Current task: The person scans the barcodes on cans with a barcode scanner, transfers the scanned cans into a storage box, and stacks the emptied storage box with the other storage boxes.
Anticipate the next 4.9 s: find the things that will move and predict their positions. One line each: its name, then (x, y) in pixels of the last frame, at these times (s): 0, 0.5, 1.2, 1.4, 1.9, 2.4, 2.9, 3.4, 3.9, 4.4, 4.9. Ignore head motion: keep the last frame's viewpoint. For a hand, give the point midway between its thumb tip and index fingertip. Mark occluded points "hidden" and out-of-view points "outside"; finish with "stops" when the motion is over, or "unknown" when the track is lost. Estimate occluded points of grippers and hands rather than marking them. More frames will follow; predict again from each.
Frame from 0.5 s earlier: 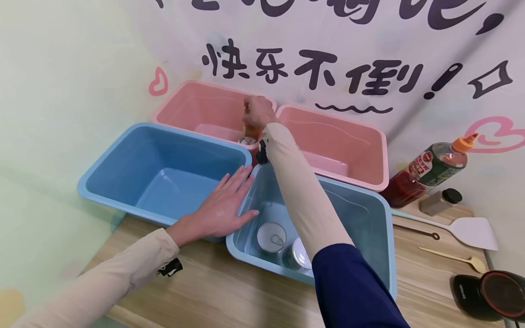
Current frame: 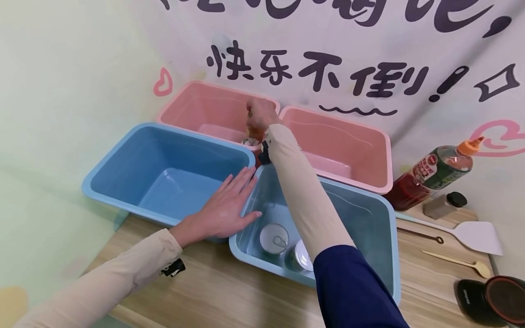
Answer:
right hand: (246, 117) (245, 118) (245, 123) (245, 124) (243, 126) (243, 119) (244, 94) (268, 97) (290, 143) (305, 193) (286, 224)

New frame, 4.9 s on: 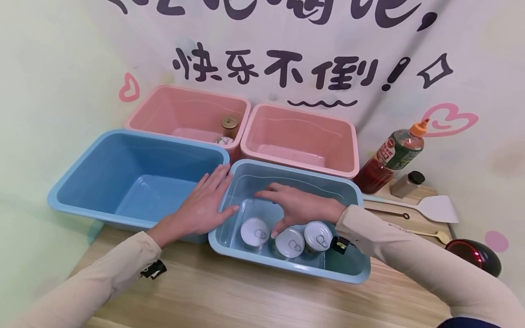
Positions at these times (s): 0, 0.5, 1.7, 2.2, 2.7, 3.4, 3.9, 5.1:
green-label pull-tab can: (254, 234) (254, 234) (251, 228) (257, 216) (281, 204) (375, 187) (421, 214) (442, 246)
right hand: (261, 216) (249, 228) (241, 233) (249, 215) (273, 204) (367, 190) (416, 216) (438, 248)

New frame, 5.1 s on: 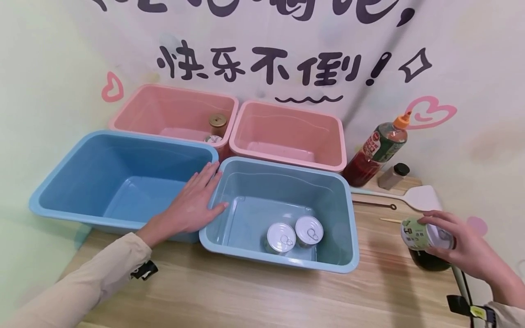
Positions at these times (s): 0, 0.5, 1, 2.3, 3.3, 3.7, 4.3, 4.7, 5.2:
green-label pull-tab can: (426, 235) (428, 217) (414, 195) (319, 145) (310, 148) (309, 151) (309, 154) stops
right hand: (422, 237) (426, 221) (411, 196) (313, 139) (301, 145) (299, 152) (301, 155) (300, 157) (301, 160)

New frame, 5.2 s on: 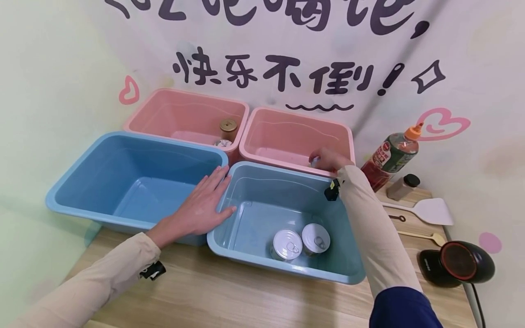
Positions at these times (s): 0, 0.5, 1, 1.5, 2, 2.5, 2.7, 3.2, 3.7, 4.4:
yellow-label pull-tab can: (286, 245) (286, 245) (286, 245) (286, 245) (286, 245) (286, 245) (286, 245) (287, 245) (288, 244) (282, 235)
right hand: (310, 166) (309, 154) (308, 159) (291, 192) (276, 219) (271, 238) (271, 241) (273, 246) (274, 247) (270, 235)

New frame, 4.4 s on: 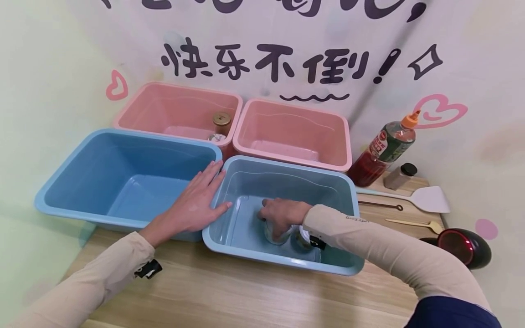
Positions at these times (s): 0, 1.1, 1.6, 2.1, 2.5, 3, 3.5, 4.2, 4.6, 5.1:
yellow-label pull-tab can: (278, 230) (276, 223) (283, 204) (308, 192) (340, 195) (386, 204) (416, 223) (427, 237) (427, 234) (422, 225)
right hand: (267, 230) (266, 222) (274, 206) (303, 194) (334, 196) (378, 206) (408, 224) (420, 238) (420, 235) (414, 224)

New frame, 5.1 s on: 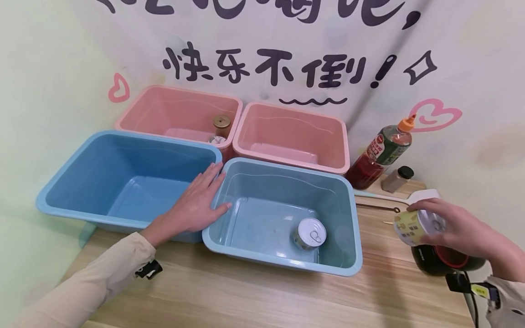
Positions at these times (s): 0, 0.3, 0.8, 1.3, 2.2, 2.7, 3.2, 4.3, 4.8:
yellow-label pull-tab can: (418, 226) (411, 216) (387, 189) (358, 163) (302, 140) (292, 143) (290, 148) (289, 154) (289, 155)
right hand: (411, 225) (402, 216) (379, 191) (350, 164) (299, 140) (288, 146) (286, 152) (284, 159) (284, 160)

